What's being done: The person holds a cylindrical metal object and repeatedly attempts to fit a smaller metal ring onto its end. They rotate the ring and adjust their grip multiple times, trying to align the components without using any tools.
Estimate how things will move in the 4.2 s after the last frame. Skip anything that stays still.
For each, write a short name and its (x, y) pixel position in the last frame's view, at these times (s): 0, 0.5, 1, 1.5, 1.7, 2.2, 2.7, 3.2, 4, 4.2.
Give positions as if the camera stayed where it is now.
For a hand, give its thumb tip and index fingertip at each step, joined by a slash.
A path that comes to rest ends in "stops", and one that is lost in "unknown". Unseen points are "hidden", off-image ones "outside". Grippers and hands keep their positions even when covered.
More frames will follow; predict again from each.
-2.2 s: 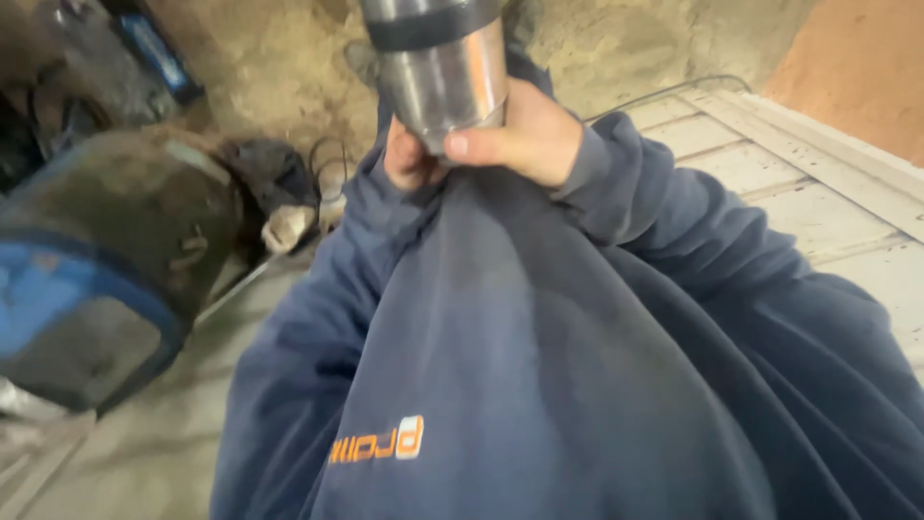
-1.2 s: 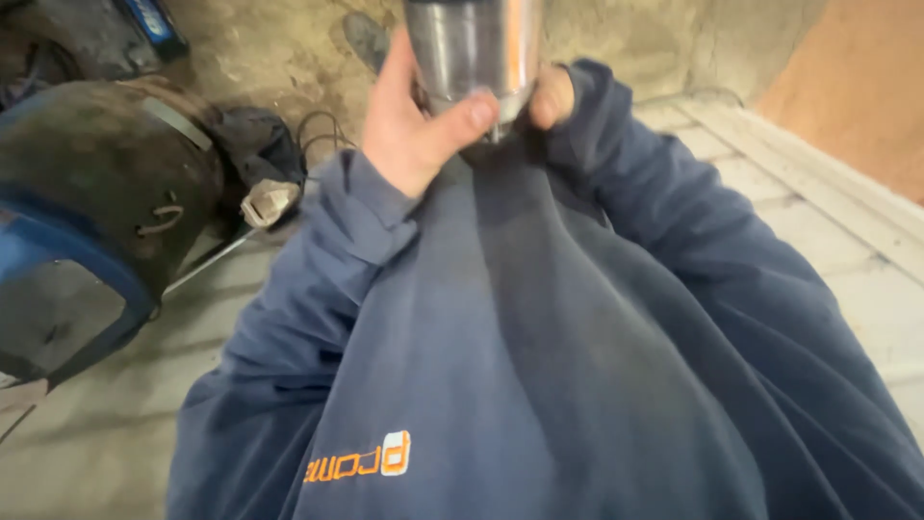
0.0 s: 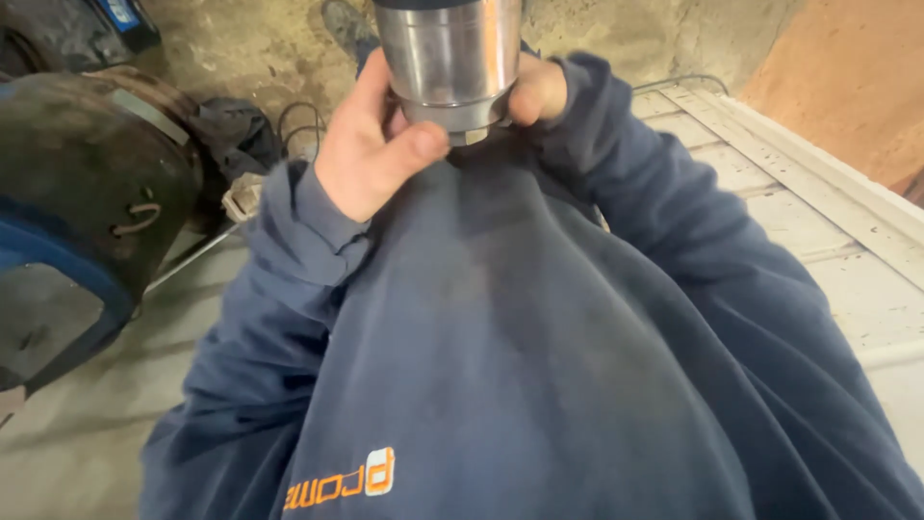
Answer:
left hand: (439, 135)/(442, 51) (416, 126)/(472, 64) (437, 117)/(467, 74) (450, 118)/(440, 36) (404, 109)/(459, 57) (465, 128)/(434, 22) (450, 134)/(447, 31) (395, 119)/(472, 59) (433, 122)/(466, 46) (461, 121)/(441, 27)
right hand: (523, 112)/(426, 89) (470, 130)/(434, 83) (462, 122)/(428, 75) (520, 93)/(414, 66) (466, 113)/(424, 66) (518, 104)/(422, 66) (508, 103)/(417, 63) (464, 125)/(434, 86) (529, 103)/(447, 69) (531, 107)/(423, 69)

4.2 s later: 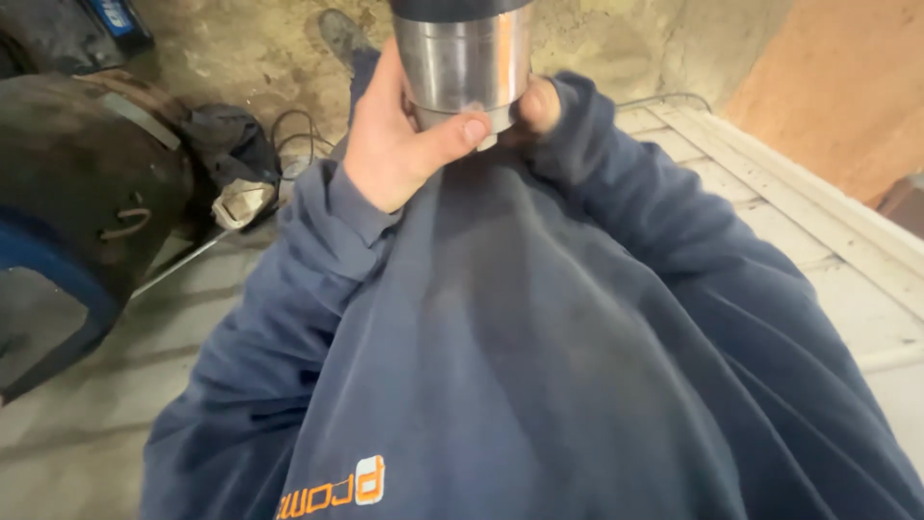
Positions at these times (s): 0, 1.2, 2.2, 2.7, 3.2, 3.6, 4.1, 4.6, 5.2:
left hand: (471, 122)/(449, 32) (463, 115)/(457, 21) (449, 119)/(443, 8) (494, 122)/(444, 11) (426, 116)/(464, 40) (471, 112)/(465, 25) (489, 134)/(459, 31) (424, 128)/(471, 35) (438, 112)/(467, 34)
right hand: (538, 110)/(432, 72) (521, 104)/(434, 86) (492, 125)/(433, 83) (531, 109)/(425, 66) (518, 115)/(445, 82) (532, 119)/(456, 99) (540, 101)/(450, 59) (496, 120)/(446, 58) (483, 123)/(443, 76)

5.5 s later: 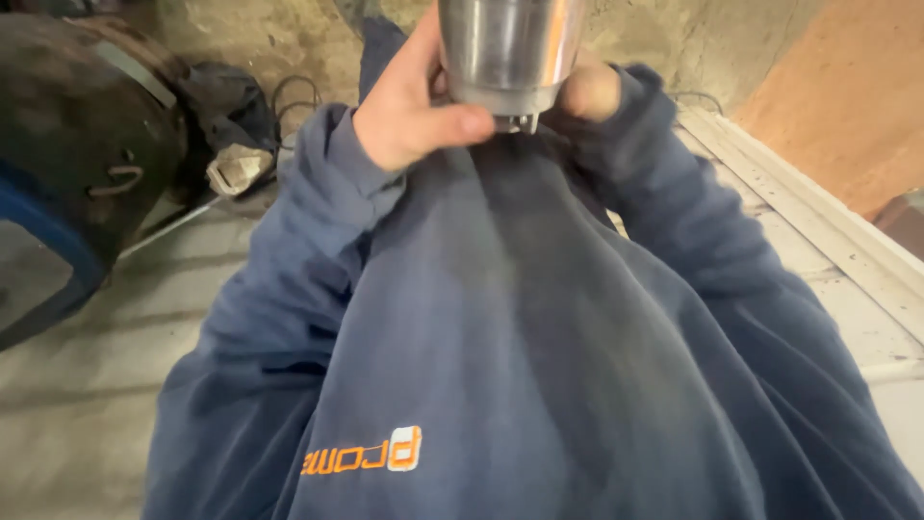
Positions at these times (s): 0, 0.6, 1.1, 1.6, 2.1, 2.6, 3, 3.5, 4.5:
grey metal ring nut: (508, 108) (503, 105) (492, 103) (496, 94) (493, 104) (489, 99) (495, 98) (501, 100) (485, 101)
left hand: (475, 122)/(498, 13) (433, 80)/outside (437, 91)/(489, 10) (529, 102)/outside (440, 84)/outside (497, 92)/(479, 0) (425, 73)/outside (473, 91)/outside (427, 76)/outside
right hand: (553, 88)/(465, 39) (515, 123)/(476, 46) (520, 115)/(470, 68) (572, 89)/outside (515, 102)/(488, 63) (528, 122)/(456, 44) (513, 124)/(541, 61) (571, 94)/(471, 32) (489, 120)/(488, 41)

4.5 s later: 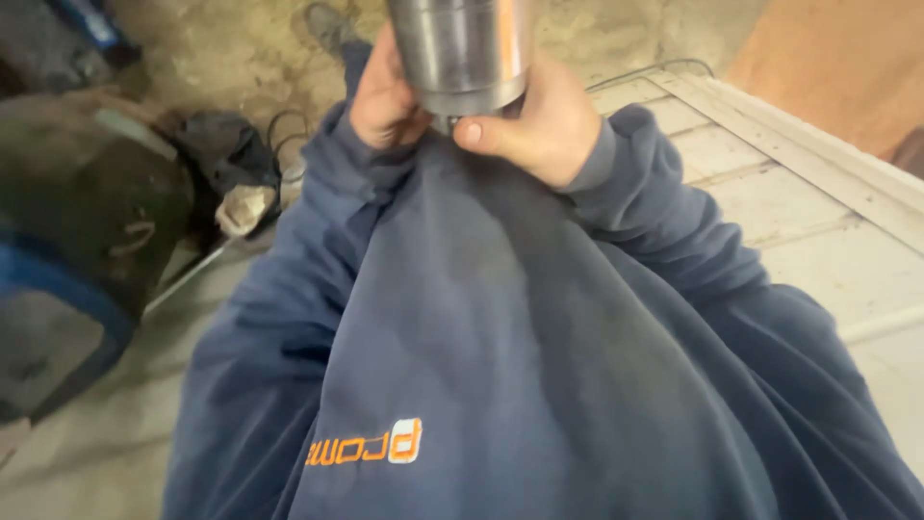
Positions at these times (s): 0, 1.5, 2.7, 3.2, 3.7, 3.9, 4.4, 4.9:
grey metal ring nut: (465, 113) (469, 96) (491, 85) (480, 106) (523, 75) (514, 60) (490, 76) (511, 64)
left hand: (405, 97)/(437, 1) (324, 48)/(326, 18) outside (164, 41)/(161, 26) (368, 124)/(407, 77) (514, 155)/(594, 118) (430, 137)/(459, 91) (419, 150)/(441, 101)
right hand: (470, 132)/(460, 54) (492, 126)/(446, 67) (545, 89)/(437, 85) (465, 130)/(489, 83) (515, 100)/(574, 87) (551, 102)/(525, 69) (534, 100)/(455, 87) (456, 105)/(553, 68)

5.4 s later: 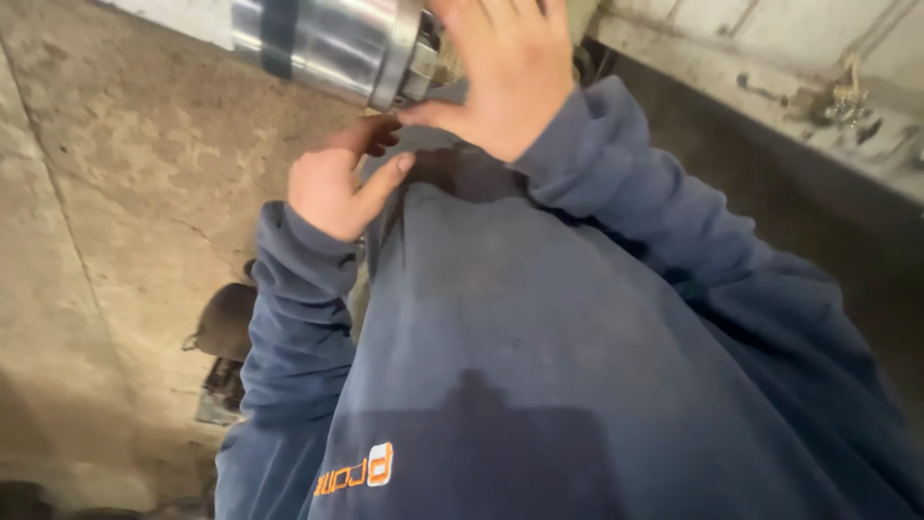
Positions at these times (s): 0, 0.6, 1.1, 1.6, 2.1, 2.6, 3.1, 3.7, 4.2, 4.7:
grey metal ring nut: (409, 61) (430, 54) (423, 73) (429, 87) (431, 102) (448, 61) (421, 58) hidden hidden hidden
left hand: (410, 164)/(395, 124) (393, 101)/(384, 76) (395, 78)/(330, 52) (391, 121)/(364, 27) (395, 141)/(403, 31) (406, 103)/(416, 21) (370, 43)/(298, 30) (380, 28)/(286, 67) (360, 99)/(269, 57) (369, 144)/(293, 43)
right hand: (425, 115)/(439, 2) (413, 29)/(400, 137) (401, 36)/(395, 132) (454, 43)/(421, 86) (441, 100)/(439, 80) (446, 87)/(450, 44) (483, 3)/(433, 83) (400, 28)/(366, 84) (394, 89)/(376, 61) (346, 146)/(326, 71)

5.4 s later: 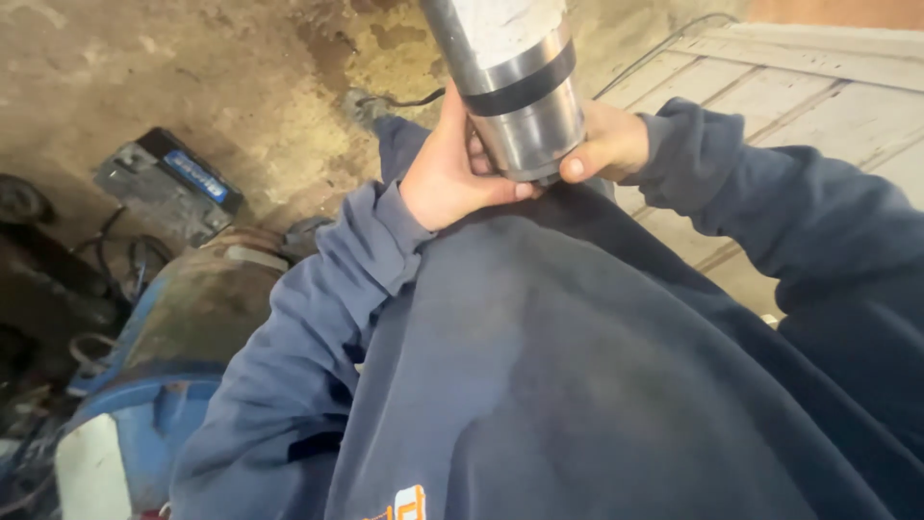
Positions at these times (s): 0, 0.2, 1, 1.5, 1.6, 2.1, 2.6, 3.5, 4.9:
grey metal ring nut: (540, 176) (543, 169) (536, 174) (512, 173) (509, 172) hidden hidden hidden hidden
left hand: (522, 188)/(490, 56) (526, 179)/(487, 51) (509, 182)/(472, 54) (504, 175)/(483, 52) (505, 172)/(482, 44) (506, 166)/(496, 35) (510, 162)/(512, 63) (506, 145)/(496, 53) (598, 122)/(445, 60)
right hand: (562, 176)/(494, 138) (576, 163)/(502, 142) (550, 159)/(488, 104) (510, 171)/(482, 113) (508, 172)/(487, 109) (486, 169)/(501, 87) (494, 170)/(559, 97) (527, 166)/(542, 109) (589, 156)/(511, 163)

